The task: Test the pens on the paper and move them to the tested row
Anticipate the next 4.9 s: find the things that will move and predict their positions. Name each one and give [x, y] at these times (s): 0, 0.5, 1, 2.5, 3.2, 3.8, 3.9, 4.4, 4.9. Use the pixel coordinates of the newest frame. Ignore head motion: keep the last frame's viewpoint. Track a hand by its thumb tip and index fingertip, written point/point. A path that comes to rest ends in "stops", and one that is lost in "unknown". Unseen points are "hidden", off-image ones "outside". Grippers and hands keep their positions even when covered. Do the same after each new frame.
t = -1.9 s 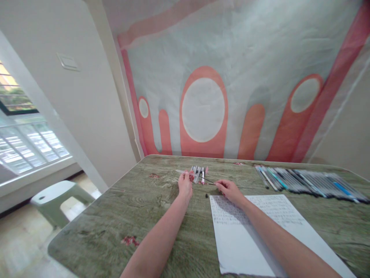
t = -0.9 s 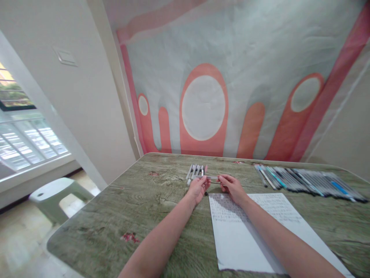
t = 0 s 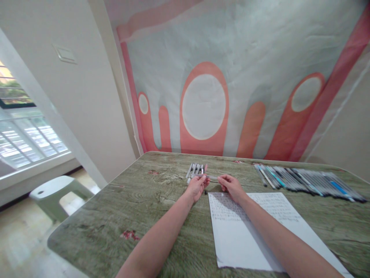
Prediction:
clear gel pen: [208, 178] [203, 173] [201, 173] [206, 177] stops
small black pen end plug: [206, 193] [206, 193] hidden [217, 177] stops
right hand: [220, 179]/[220, 181] [219, 179]/[218, 186] [207, 196]/[202, 197] [220, 178]/[218, 178] [219, 180]/[217, 178] [220, 178]/[219, 187] [221, 178]/[219, 186] [220, 178]/[218, 185] [220, 178]/[218, 182]

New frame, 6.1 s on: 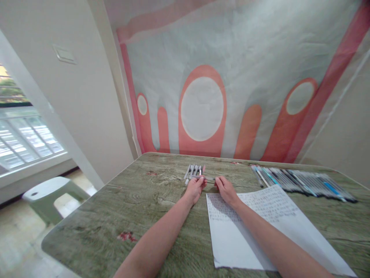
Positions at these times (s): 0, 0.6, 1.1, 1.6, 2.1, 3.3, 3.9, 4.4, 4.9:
clear gel pen: [205, 178] [205, 178] [206, 177] [226, 173] [257, 181] [299, 214] [299, 212] [301, 210] [239, 185]
left hand: [204, 178]/[204, 177] [204, 178]/[204, 177] [205, 178]/[205, 176] [225, 192]/[226, 189] [231, 217]/[233, 197] [228, 211]/[230, 196] stops
right hand: [217, 179]/[216, 185] [218, 178]/[216, 184] [218, 178]/[216, 183] [224, 173]/[218, 172] [253, 178]/[250, 179] [286, 209]/[290, 216] [287, 210]/[291, 216] [287, 206]/[288, 212] [234, 180]/[231, 182]

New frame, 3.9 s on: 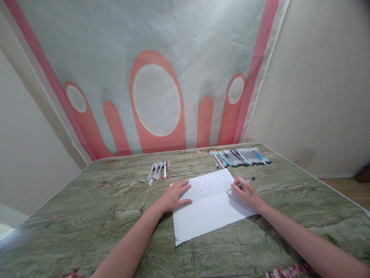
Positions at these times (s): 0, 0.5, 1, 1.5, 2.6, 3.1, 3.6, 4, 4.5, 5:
clear gel pen: [240, 185] [241, 182] [197, 175] [197, 176] [196, 177] [195, 175] [191, 176] stops
left hand: [191, 203]/[192, 187] [191, 204]/[192, 187] [191, 205]/[192, 189] [166, 182]/[167, 180] [172, 180]/[172, 181] [177, 183]/[175, 182] [172, 179]/[171, 180] [171, 178]/[171, 177] stops
right hand: [233, 185]/[236, 189] [233, 182]/[234, 187] [192, 172]/[191, 175] [192, 173]/[191, 175] [188, 177]/[189, 175] [188, 176]/[187, 176] [190, 175]/[186, 175] [189, 175]/[185, 175] [187, 176]/[183, 177] [187, 177]/[183, 178]

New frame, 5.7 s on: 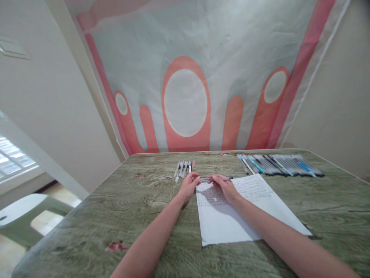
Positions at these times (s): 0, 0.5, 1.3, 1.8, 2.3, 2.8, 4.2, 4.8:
clear pen cap: [177, 179] [177, 179] [177, 179] [177, 179] [177, 179] [177, 179] [198, 178] [201, 176]

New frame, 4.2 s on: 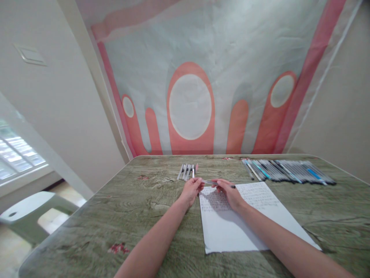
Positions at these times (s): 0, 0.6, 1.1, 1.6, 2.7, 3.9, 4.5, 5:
clear gel pen: [220, 184] [219, 185] [216, 184] [239, 163] [245, 169] stops
white pen section with black refill: [193, 171] [193, 171] [193, 171] [193, 171] [193, 171] [192, 168] [194, 177] [210, 177]
pink pen barrel: [197, 168] [197, 168] [197, 168] [197, 168] [197, 168] [197, 167] [200, 164] [217, 177]
left hand: [202, 179]/[202, 181] [203, 179]/[204, 180] [208, 183]/[204, 176] [215, 199]/[213, 186] [203, 187]/[203, 183] [196, 180]/[195, 178] [194, 185]/[193, 185] [211, 183]/[211, 183]
right hand: [219, 182]/[213, 181] [218, 184]/[209, 181] [216, 183]/[210, 181] [235, 171]/[237, 164] [205, 170]/[204, 170] [197, 165]/[200, 164] [199, 166]/[200, 170] [213, 176]/[214, 179]

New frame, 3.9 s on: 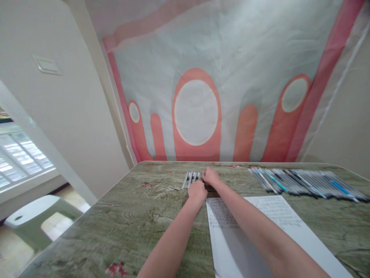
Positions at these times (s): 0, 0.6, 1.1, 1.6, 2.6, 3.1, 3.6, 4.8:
white pen section with black refill: [199, 176] [201, 187] [219, 187] [218, 188] [219, 185] [221, 188] stops
pink pen barrel: [203, 175] [207, 172] [227, 188] [236, 183] [233, 179] [242, 177] [237, 178] [229, 182]
left hand: [203, 189]/[202, 188] [201, 195]/[200, 196] [221, 195]/[220, 195] [218, 192]/[219, 188] stops
right hand: [203, 173]/[206, 172] [205, 174]/[207, 178] [223, 187]/[223, 190] [235, 179]/[235, 180] [233, 181]/[231, 180] [243, 173]/[241, 175] [236, 177]/[234, 179] [230, 182]/[225, 183]

